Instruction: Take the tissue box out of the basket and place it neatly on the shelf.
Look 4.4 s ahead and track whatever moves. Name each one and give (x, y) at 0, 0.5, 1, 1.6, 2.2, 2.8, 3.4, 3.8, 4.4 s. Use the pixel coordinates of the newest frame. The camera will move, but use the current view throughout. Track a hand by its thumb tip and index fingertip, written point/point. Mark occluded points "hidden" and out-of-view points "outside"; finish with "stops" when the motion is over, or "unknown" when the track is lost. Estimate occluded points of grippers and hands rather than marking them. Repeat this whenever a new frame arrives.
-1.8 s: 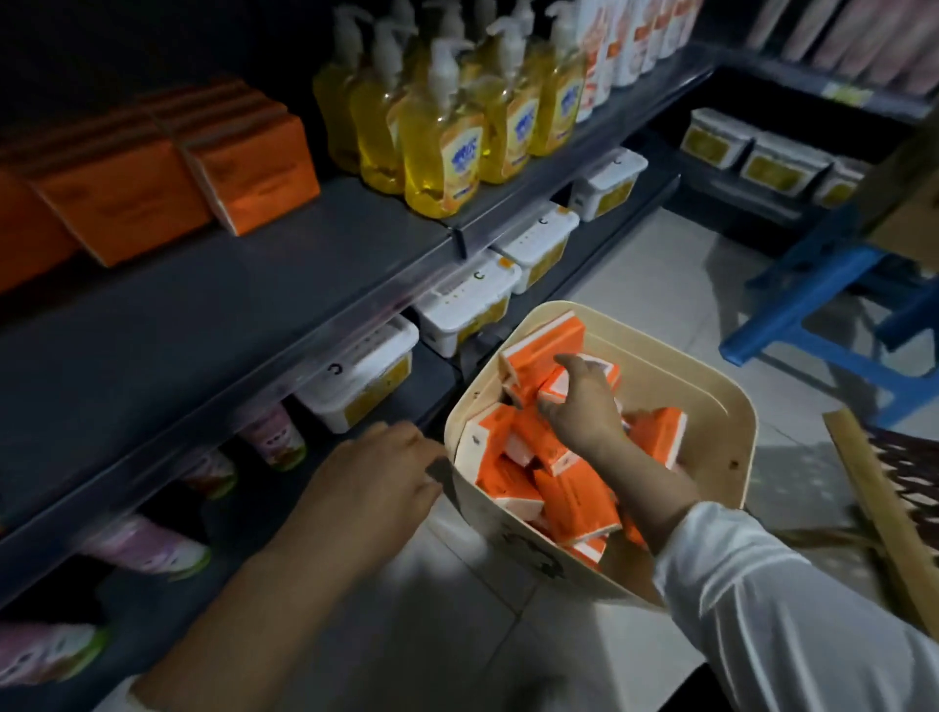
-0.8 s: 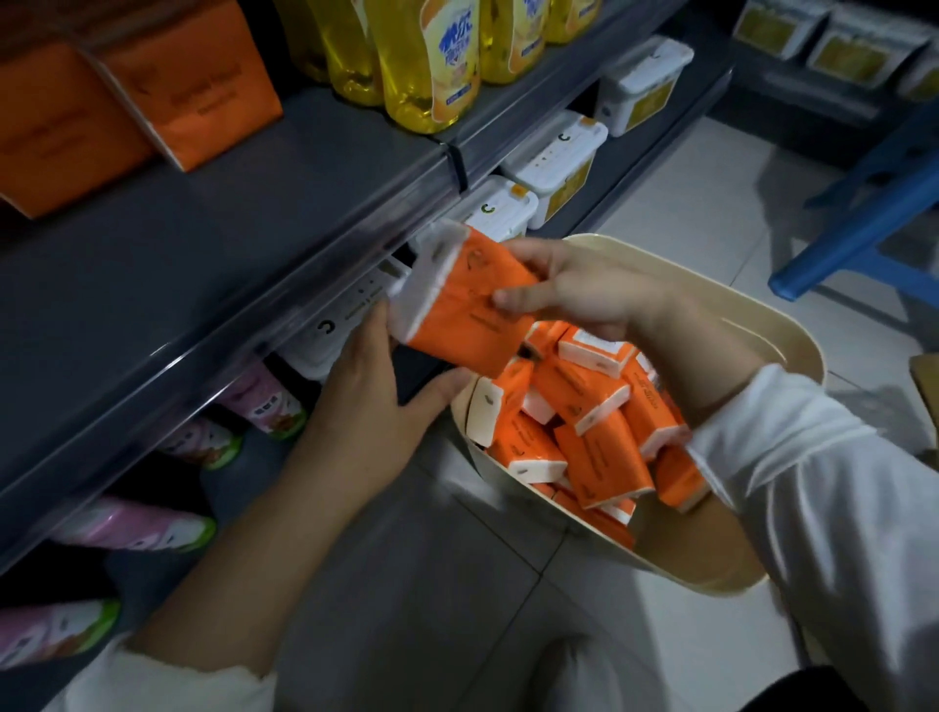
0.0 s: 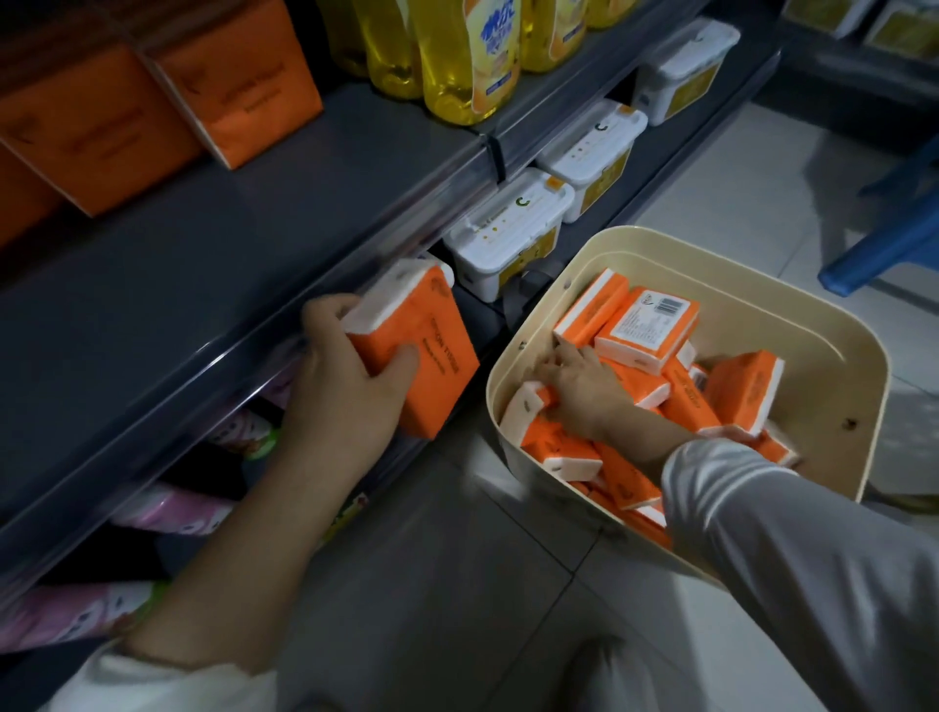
orange tissue pack: (414, 345) (308, 355) hidden outside outside hidden outside outside outside
orange tissue pack: (528, 415) (478, 365) (91, 198) outside outside outside outside stops
left hand: (407, 335)/(362, 293) (364, 342)/(363, 318) outside outside outside unknown
right hand: (542, 400)/(528, 364) (481, 308)/(466, 320) (109, 237)/(138, 146) outside outside outside outside outside (394, 322)/(359, 270)

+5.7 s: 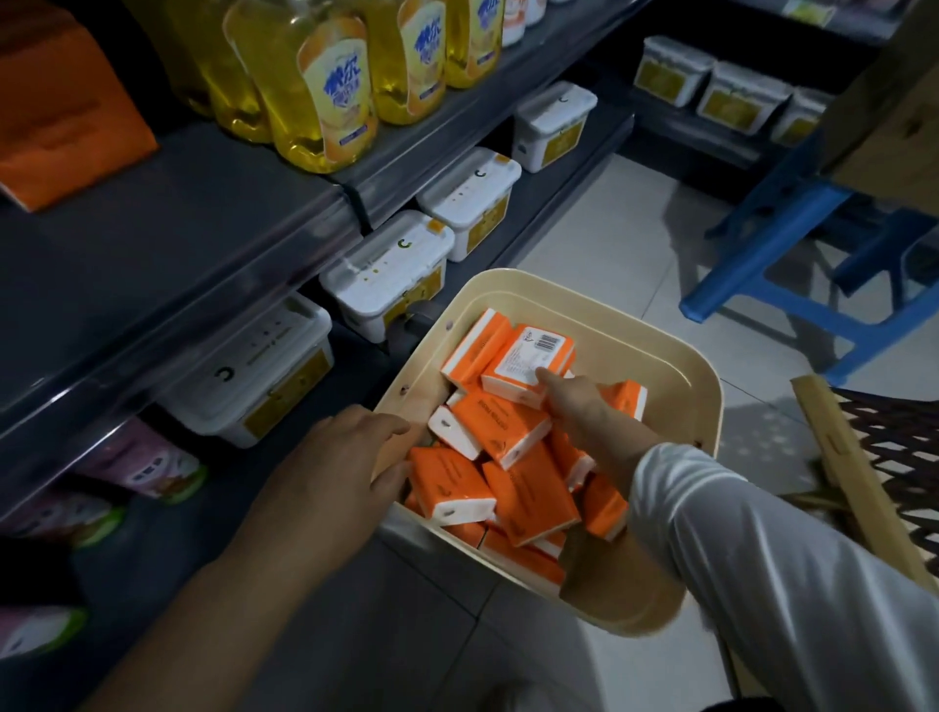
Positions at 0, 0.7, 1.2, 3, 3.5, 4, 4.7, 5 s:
orange tissue pack: (528, 363) (387, 368) (307, 391) outside hidden hidden outside outside
orange tissue pack: (502, 423) (497, 416) (493, 411) outside outside outside outside outside
left hand: (415, 447)/(419, 405) (433, 380)/(397, 356) (316, 391)/(288, 365) unknown
right hand: (534, 370)/(543, 379) (416, 425)/(415, 372) (510, 419)/(531, 380) outside outside outside unknown

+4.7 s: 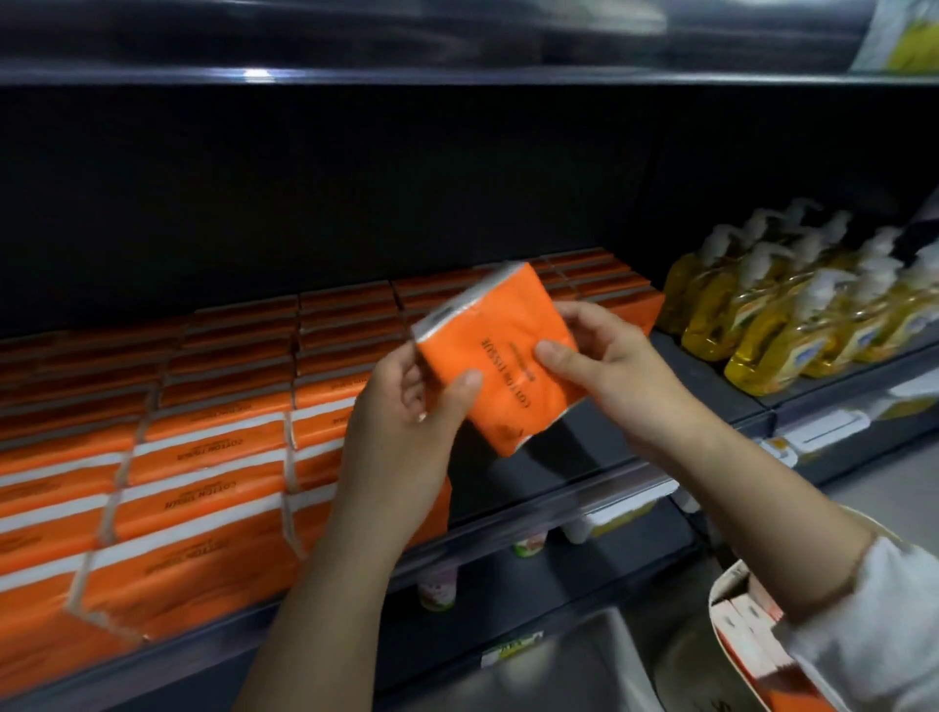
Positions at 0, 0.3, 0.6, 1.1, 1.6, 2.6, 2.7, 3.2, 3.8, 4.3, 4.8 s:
orange tissue pack: (499, 357) (513, 407) (472, 405) (459, 383) stops
orange tissue pack: outside outside outside outside outside (848, 614) (846, 589) (756, 552) (752, 564) (758, 552) (709, 508)
orange tissue pack: (772, 694) (772, 694) (772, 694) (772, 694) (772, 694) (772, 694) (772, 694) (772, 694) (749, 670) (806, 658) (842, 534)
left hand: (477, 369)/(446, 332) (453, 498)/(426, 386) (426, 483)/(426, 388) (587, 475)/(589, 414) (772, 647)/(774, 597) (856, 666)/(786, 550) (873, 630)/(802, 552) (787, 561)/(727, 531) (774, 570)/(720, 527) (770, 551)/(718, 496) (761, 513)/(699, 459)
right hand: (530, 344)/(528, 309) (522, 401)/(514, 360) (474, 395)/(459, 355) (648, 473)/(647, 435) (838, 646)/(838, 620) (859, 618)/(860, 586) (872, 592)/(852, 546) (763, 671)/(778, 675) (733, 656)/(727, 669) (791, 659)/(796, 658) (846, 568)/(835, 511)

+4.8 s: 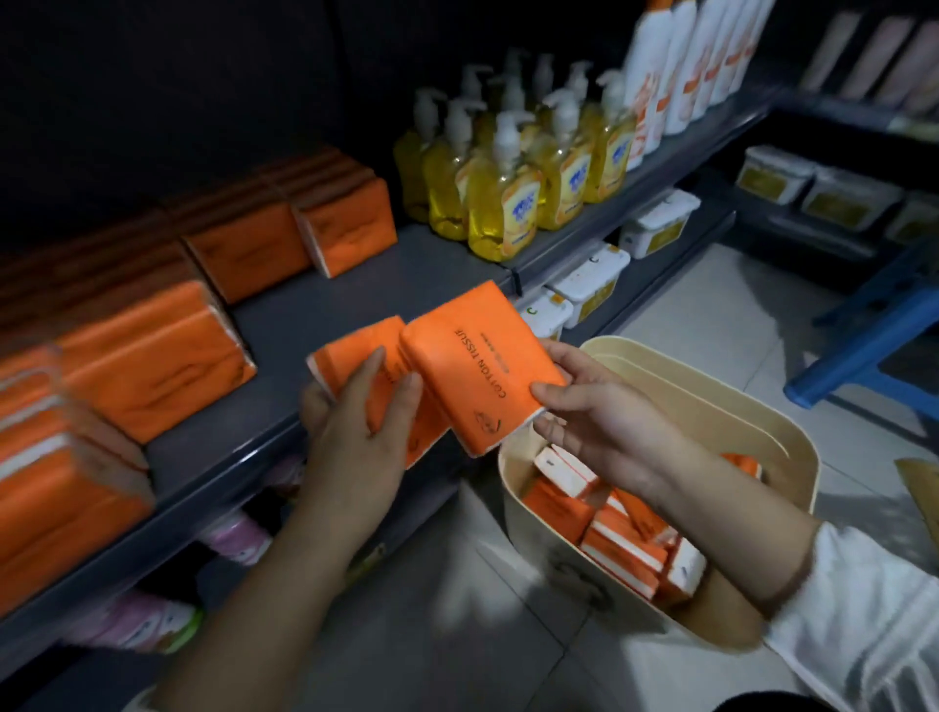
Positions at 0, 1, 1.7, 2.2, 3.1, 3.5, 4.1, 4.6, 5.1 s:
orange tissue pack: (159, 360) (159, 360) (159, 360) (159, 360) (159, 360) (159, 360) (185, 340) (219, 205) (260, 401)
orange tissue pack: (374, 385) outside outside outside outside outside outside outside outside
orange tissue pack: (481, 366) (149, 364) (124, 299) (157, 397) (150, 394) (89, 336) stops
left hand: (419, 372)/(388, 339) (147, 379)/(100, 332) (84, 378)/(92, 312) (198, 428)/(189, 372) outside outside outside outside outside
right hand: (524, 392)/(516, 345) (242, 377)/(279, 304) (226, 351)/(220, 328) (225, 418)/(185, 285) (200, 386)/(182, 337) (119, 325)/(104, 294) (158, 322)/(118, 306) (207, 199)/(192, 181) (245, 430)/(245, 414)

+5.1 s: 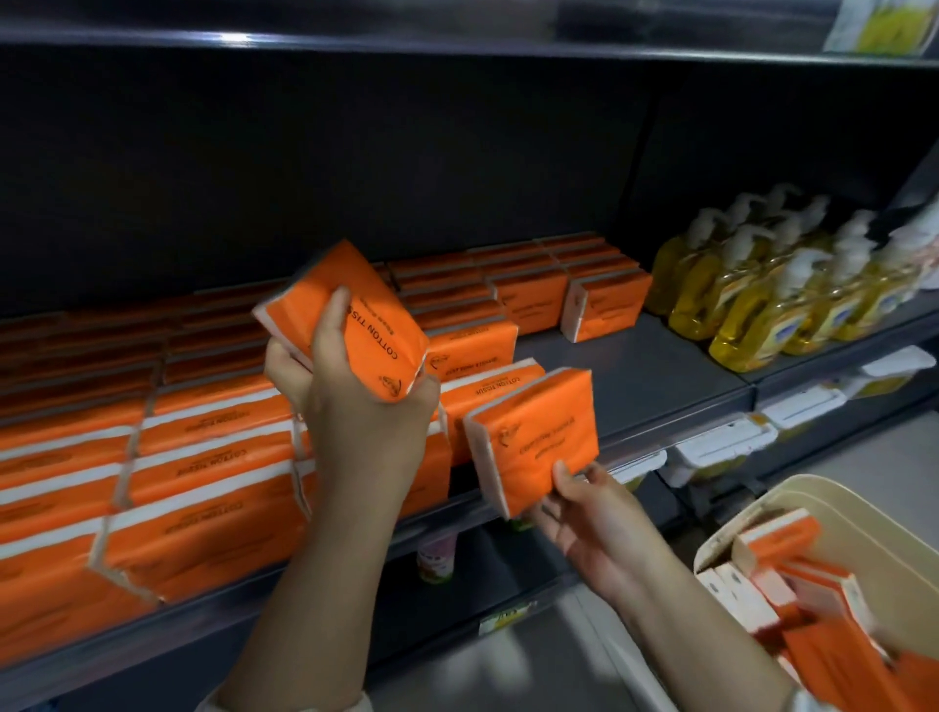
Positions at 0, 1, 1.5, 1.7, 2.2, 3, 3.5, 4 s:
orange tissue pack: (534, 437) (499, 408) (506, 377) stops
orange tissue pack: (345, 323) (393, 330) (548, 445) (575, 481) (522, 418) (505, 429) stops
orange tissue pack: hidden hidden hidden hidden hidden (913, 681) (879, 670) (858, 663)
left hand: (441, 368)/(356, 279) (422, 372)/(387, 282) (527, 475)/(583, 382) (544, 495)/(599, 433) (473, 469)/(461, 373) (599, 469)/(614, 421) (734, 596)/(755, 574) (748, 600)/(752, 578)
right hand: (542, 463)/(548, 450) (485, 433)/(552, 375) (552, 417)/(570, 334) (592, 463)/(569, 414) (549, 416)/(554, 379) (668, 519)/(658, 486) (828, 622)/(823, 593) (858, 667)/(867, 655)

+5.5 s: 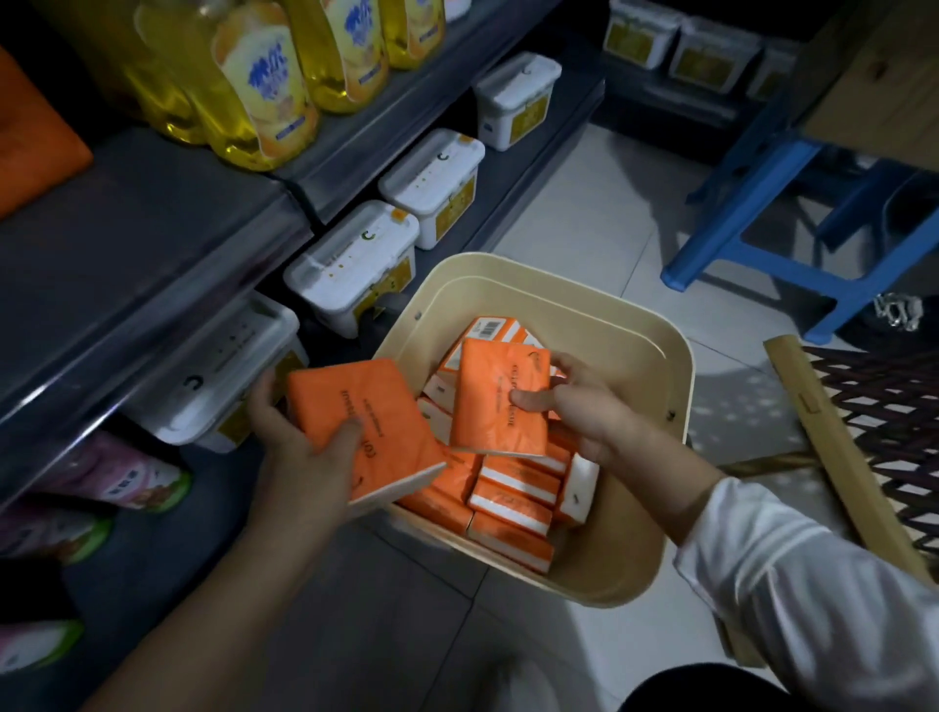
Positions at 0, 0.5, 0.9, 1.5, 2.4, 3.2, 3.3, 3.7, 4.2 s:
orange tissue pack: (502, 398) (220, 380) outside outside outside outside outside outside outside
left hand: (356, 407)/(288, 355) (173, 479)/(167, 398) outside unknown
right hand: (506, 403)/(519, 358) (222, 403)/(237, 280) outside outside outside outside outside outside outside

